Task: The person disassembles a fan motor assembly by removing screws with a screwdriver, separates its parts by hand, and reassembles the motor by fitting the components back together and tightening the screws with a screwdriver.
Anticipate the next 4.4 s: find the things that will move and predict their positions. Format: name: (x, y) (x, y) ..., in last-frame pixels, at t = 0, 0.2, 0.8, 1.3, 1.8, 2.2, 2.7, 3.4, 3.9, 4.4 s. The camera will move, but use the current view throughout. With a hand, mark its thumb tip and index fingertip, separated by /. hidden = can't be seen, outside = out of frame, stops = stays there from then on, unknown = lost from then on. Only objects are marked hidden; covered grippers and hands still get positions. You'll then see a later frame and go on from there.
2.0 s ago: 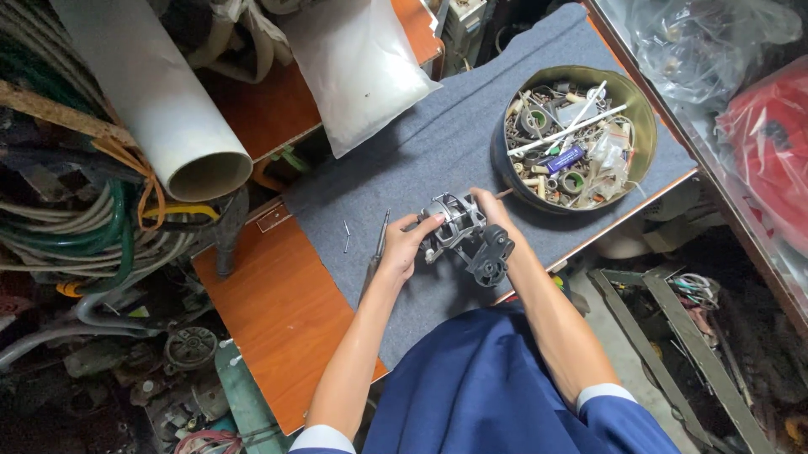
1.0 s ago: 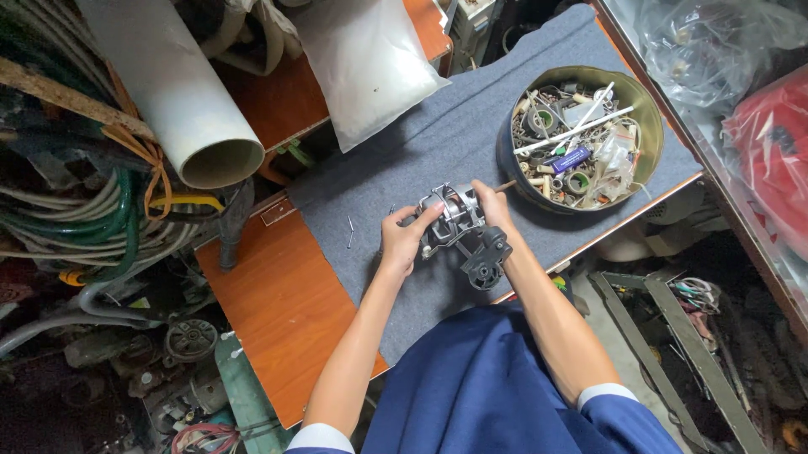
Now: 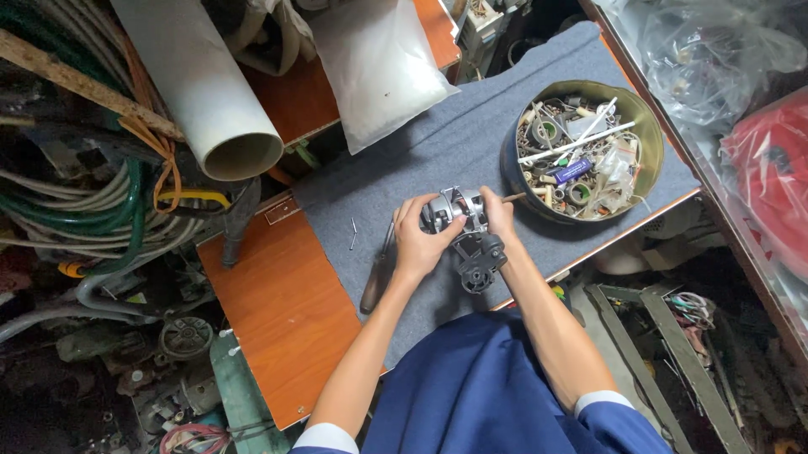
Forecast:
metal fan motor assembly: (460, 219) (456, 218) (454, 216) (451, 216) (449, 213) (445, 216) (447, 219) (444, 222) (433, 218) (439, 209)
left hand: (461, 220)/(437, 198) (459, 220)/(434, 199) (458, 219)/(431, 199) (455, 220)/(429, 198) (453, 221)/(425, 198) (452, 221)/(423, 194) (461, 226)/(433, 197) (459, 244)/(434, 193) (424, 223)/(408, 191) (382, 270)/(363, 267)
right hand: (481, 188)/(468, 197) (480, 186)/(467, 194) (478, 185)/(464, 187) (474, 186)/(465, 188) (476, 177)/(453, 185) (457, 185)/(450, 182) (462, 186)/(446, 198) (465, 190)/(450, 201) (453, 193)/(443, 196) (460, 183)/(452, 186)

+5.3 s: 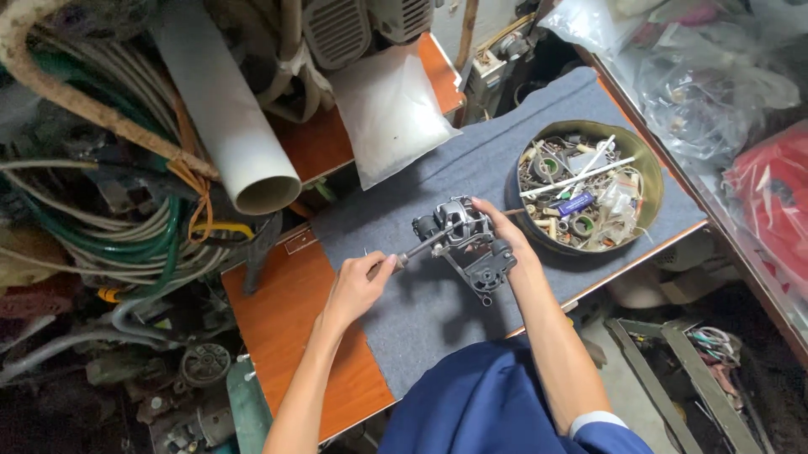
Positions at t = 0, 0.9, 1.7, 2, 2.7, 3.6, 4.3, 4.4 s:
metal fan motor assembly: (462, 232) (464, 238) (470, 248) (471, 249) (470, 248) (472, 245) stops
left hand: (393, 258)/(391, 270) (392, 258)/(388, 273) (397, 283)/(391, 270) (400, 282)/(394, 269) (380, 263)/(381, 263) (358, 255)/(369, 247) (363, 261)/(368, 246) (372, 272)/(372, 247)
right hand: (476, 200)/(466, 210) (478, 204)/(464, 218) (482, 215)/(469, 228) (484, 216)/(472, 228) (481, 215)/(471, 227) (488, 212)/(477, 225) stops

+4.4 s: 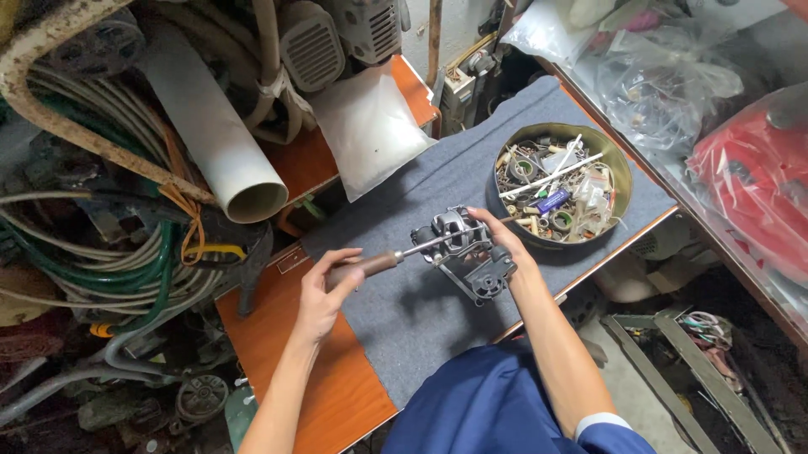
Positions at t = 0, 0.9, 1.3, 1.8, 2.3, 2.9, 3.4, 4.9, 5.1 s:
wooden-handled screwdriver: (395, 257) (394, 263) (392, 266) (386, 268) (389, 272) (397, 265) (397, 265) (393, 274) (394, 280)
left hand: (360, 274)/(358, 251) (358, 267)/(372, 274) (364, 282)/(366, 259) (359, 278)/(359, 264) (362, 288)/(370, 277) (377, 285)/(379, 270) (385, 275)/(377, 271) (380, 279)/(377, 272) (376, 280)/(384, 297)

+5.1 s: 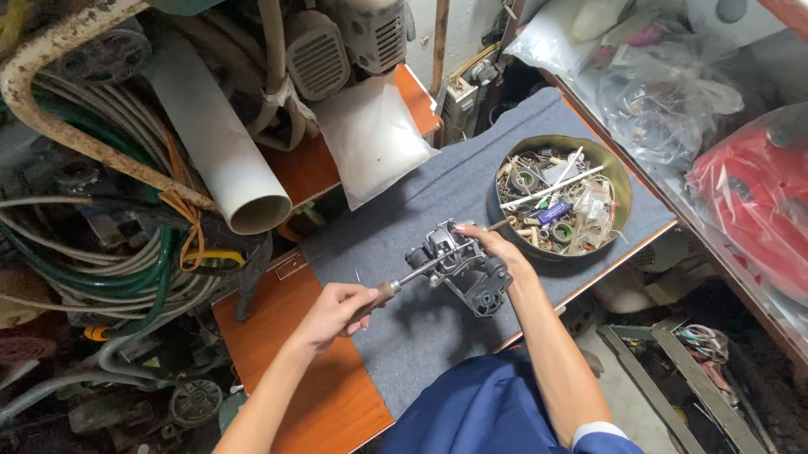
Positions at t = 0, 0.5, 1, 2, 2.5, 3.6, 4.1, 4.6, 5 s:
metal fan motor assembly: (453, 256) (452, 258) (450, 251) (450, 259) (450, 257) (444, 248) (432, 255) (419, 259) (422, 255)
wooden-handled screwdriver: (393, 288) (389, 275) (388, 274) (366, 278) (402, 275) (390, 307) (390, 307) (390, 307) hidden
long silver screw: hidden hidden hidden hidden (353, 288) (353, 288) (372, 274) (393, 257) hidden
left hand: (374, 288)/(382, 305) (373, 283)/(369, 277) (361, 278)/(369, 273) (366, 295)/(356, 287) (417, 283)/(401, 258) (416, 260)/(422, 269) (362, 290)/(356, 292) (393, 261)/(391, 259) (402, 259)/(398, 262)
right hand: (459, 226)/(453, 230) (461, 228)/(454, 232) (459, 222)/(451, 228) (457, 223)/(453, 237) (457, 222)/(451, 239) (462, 223)/(455, 224) (444, 226)/(445, 229) (424, 229)/(427, 233) (427, 225)/(426, 230)

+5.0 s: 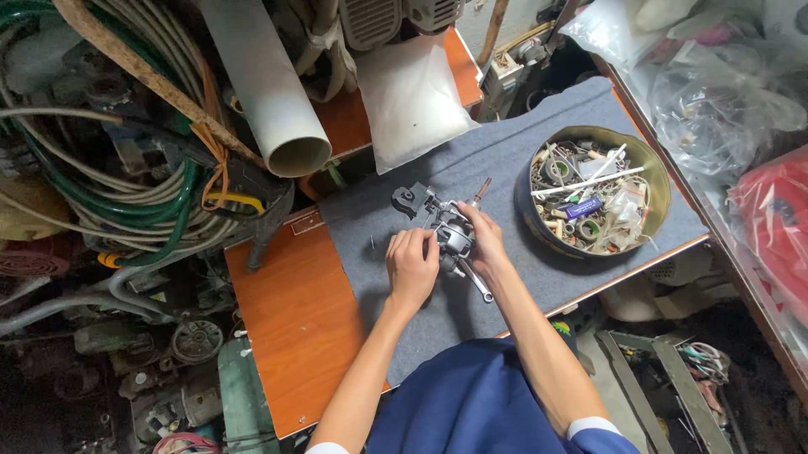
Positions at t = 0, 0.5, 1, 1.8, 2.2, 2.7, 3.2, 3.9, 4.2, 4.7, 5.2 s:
left hand: (434, 235)/(430, 238) (438, 236)/(435, 238) (442, 236)/(439, 238) (447, 242)/(449, 234) (449, 238)/(447, 234) (447, 241)/(450, 222) (447, 241)/(443, 226) (448, 242)/(448, 223) (443, 240)/(447, 221) (444, 242)/(441, 226) (374, 242)/(369, 245)
right hand: (462, 205)/(459, 210) (462, 205)/(457, 208) (465, 205)/(457, 209) (471, 206)/(460, 213) (465, 204)/(457, 211) (464, 207)/(457, 211) (458, 215)/(456, 218) (463, 213)/(457, 215) (462, 211)/(456, 213) (466, 209)/(460, 210) (483, 201)/(478, 202)

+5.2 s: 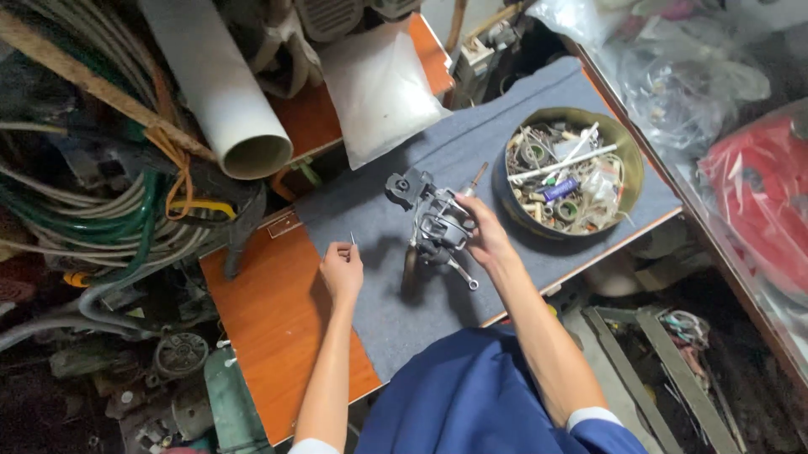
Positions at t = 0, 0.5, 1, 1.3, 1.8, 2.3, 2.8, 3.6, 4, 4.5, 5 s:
metal fan motor assembly: (441, 226) (432, 226) (437, 222) (438, 221) (439, 220) (436, 220) (436, 222) (442, 216) (456, 209) (459, 217) (461, 215)
wooden-handled screwdriver: (410, 259) (410, 259) (410, 259) (410, 259) (410, 259) (410, 259) (410, 259) (410, 259) (422, 251) (412, 271) (421, 274)
left hand: (354, 245)/(350, 248) (359, 237)/(356, 242) (422, 249)/(425, 236) (433, 240)/(433, 235) (436, 246)/(439, 240) (439, 241)/(436, 236) (441, 241)/(440, 226) (396, 235)/(383, 238) (419, 263)/(404, 262) (381, 286)/(379, 273) (400, 268)/(396, 260)
right hand: (460, 195)/(455, 196) (452, 201)/(448, 205) (456, 189)/(439, 204) (456, 189)/(443, 204) (456, 191)/(440, 207) (450, 192)/(439, 213) (451, 192)/(438, 215) (468, 187)/(453, 196) (491, 183)/(472, 190) (491, 190)/(473, 199) (497, 188)/(478, 199)

